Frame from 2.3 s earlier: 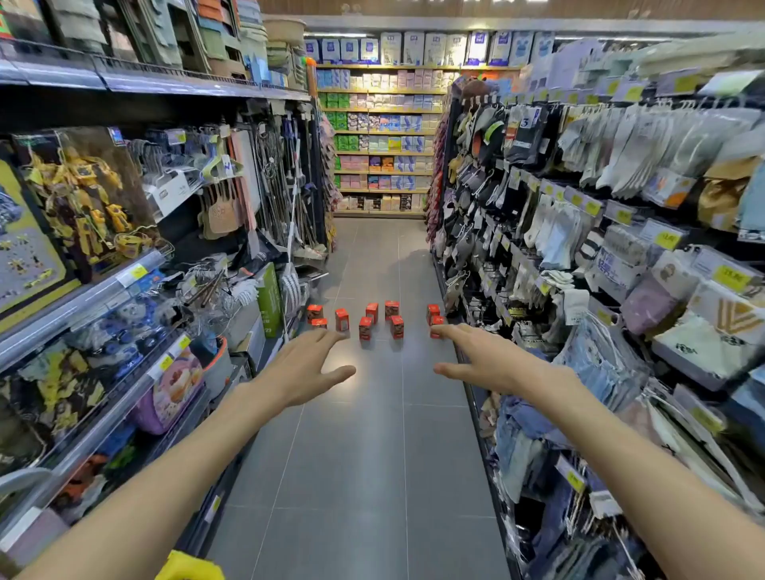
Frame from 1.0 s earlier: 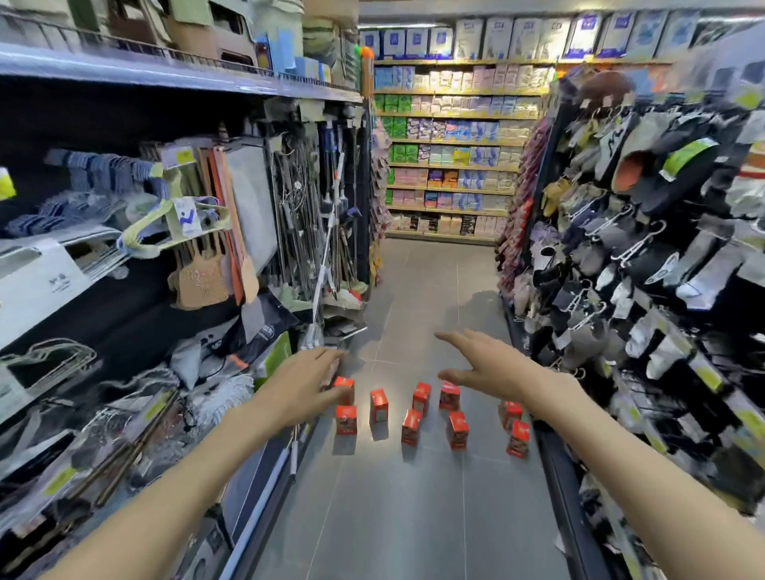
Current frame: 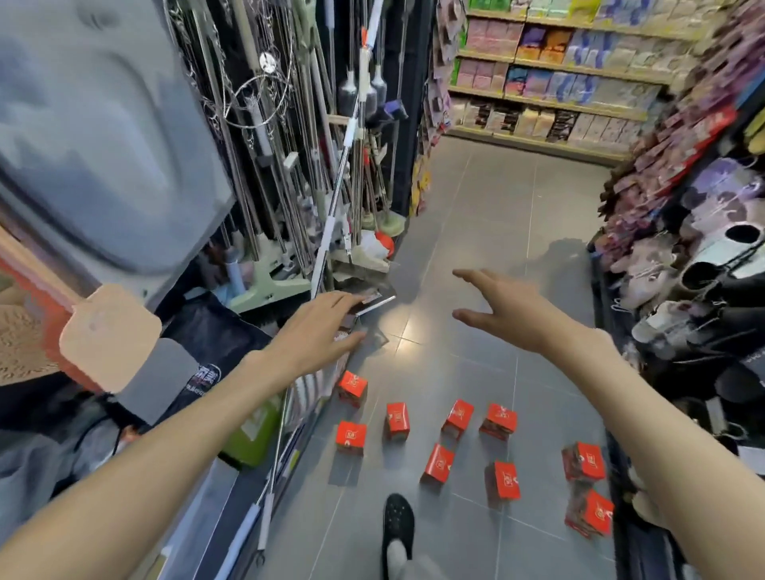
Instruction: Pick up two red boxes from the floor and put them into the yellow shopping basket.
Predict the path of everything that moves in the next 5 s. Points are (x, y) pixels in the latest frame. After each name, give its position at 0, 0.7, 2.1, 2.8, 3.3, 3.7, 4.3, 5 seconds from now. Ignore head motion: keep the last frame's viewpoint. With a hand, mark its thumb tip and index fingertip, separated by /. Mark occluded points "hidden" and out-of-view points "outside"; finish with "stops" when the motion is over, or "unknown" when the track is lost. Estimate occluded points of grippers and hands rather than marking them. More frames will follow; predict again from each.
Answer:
red box: (350, 438) (350, 438) (349, 425) (359, 250) (264, 205) outside hidden hidden
red box: (397, 420) (397, 420) (395, 412) (426, 241) (349, 171) (19, 359) hidden hidden
left hand: (365, 330)/(363, 292) (355, 402)/(358, 375) (346, 437)/(344, 411) (356, 262)/(352, 225) (271, 205)/(225, 150) outside unknown
right hand: (455, 312)/(457, 269) (399, 355)/(402, 338) (388, 417)/(400, 402) (428, 246)/(430, 212) (353, 166)/(331, 110) (31, 379)/outside unknown

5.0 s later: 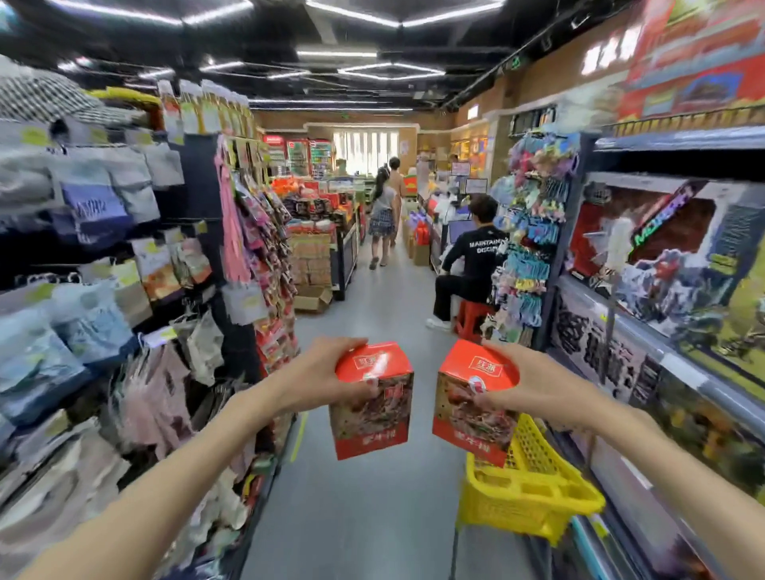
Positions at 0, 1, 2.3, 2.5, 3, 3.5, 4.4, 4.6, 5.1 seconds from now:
red box: (372, 399) (438, 268) (514, 418) (513, 426) (510, 428) (514, 428) (515, 417) hidden hidden
red box: (476, 401) (472, 269) (519, 410) (513, 423) (518, 438) (520, 446) (519, 439) (519, 439) hidden
left hand: (383, 386)/(369, 338) (439, 266)/(448, 252) (498, 412)/(519, 414) (495, 418)/(518, 420) (496, 422)/(520, 423) (501, 424)/(523, 421) (501, 414)/(522, 415) (511, 400)/(533, 401) (532, 367)/(559, 368)
right hand: (474, 402)/(476, 348) (470, 268)/(486, 254) (506, 410)/(534, 418) (500, 425)/(526, 430) (506, 442)/(532, 443) (509, 452)/(534, 449) (509, 440)/(535, 441) (516, 418)/(539, 426) (526, 379)/(557, 392)

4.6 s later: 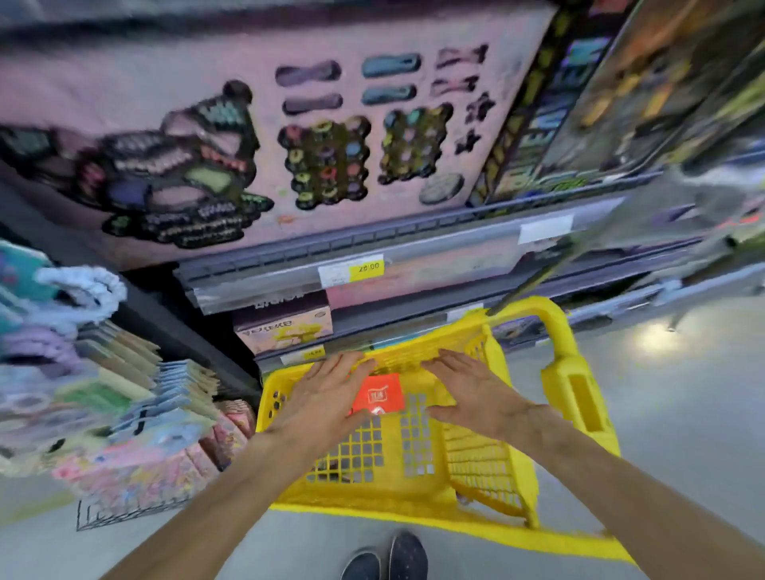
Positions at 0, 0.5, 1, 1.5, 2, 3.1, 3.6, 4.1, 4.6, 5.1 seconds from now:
left hand: (372, 411)/(375, 358) outside unknown
right hand: (423, 405)/(422, 354) outside unknown

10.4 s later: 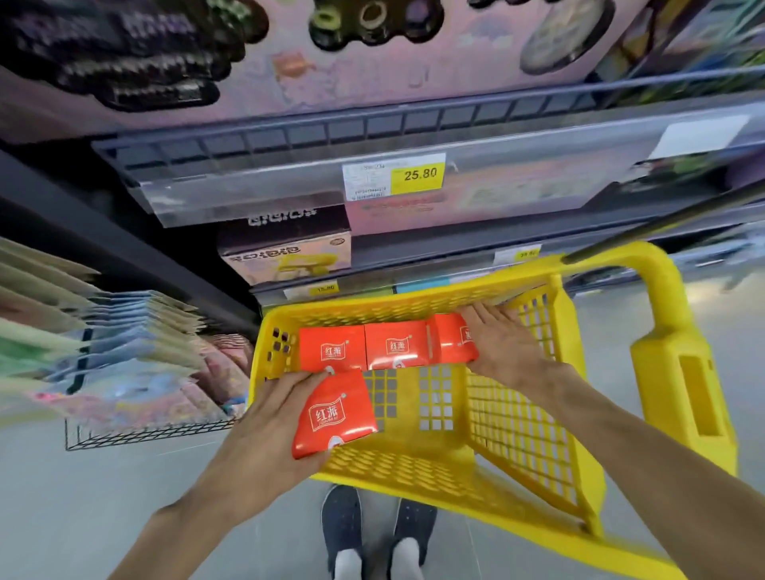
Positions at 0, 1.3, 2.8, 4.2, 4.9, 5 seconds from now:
red box: (333, 414) (345, 399) hidden hidden hidden hidden
left hand: (335, 452)/(327, 367) (320, 433)/(332, 376) unknown
right hand: (472, 367)/(459, 315) (451, 387)/(447, 342) unknown

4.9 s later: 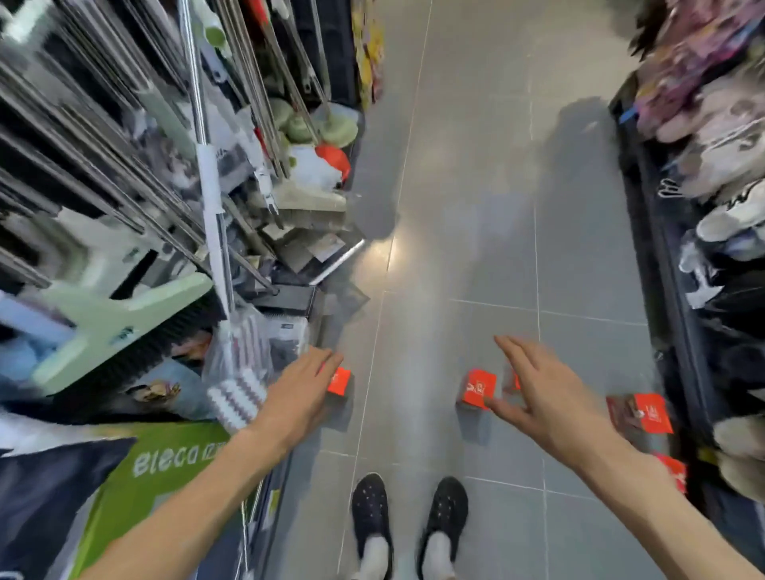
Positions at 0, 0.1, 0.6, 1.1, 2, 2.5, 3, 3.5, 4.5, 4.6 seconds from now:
red box: (338, 383) (338, 383) (333, 380) (366, 387) (385, 328) (314, 206) hidden hidden hidden hidden
red box: (478, 390) (478, 390) (478, 390) (477, 390) (489, 326) (549, 140) (91, 176) hidden hidden hidden
left hand: (313, 419)/(335, 363) (313, 405)/(338, 359) (334, 379)/(339, 366) (355, 401)/(362, 367) (386, 346)/(381, 302) (314, 203)/(276, 125) unknown
right hand: (486, 401)/(500, 340) (470, 384)/(479, 333) (432, 409)/(442, 379) (460, 383)/(484, 372) (488, 333)/(502, 308) (700, 89)/outside unknown

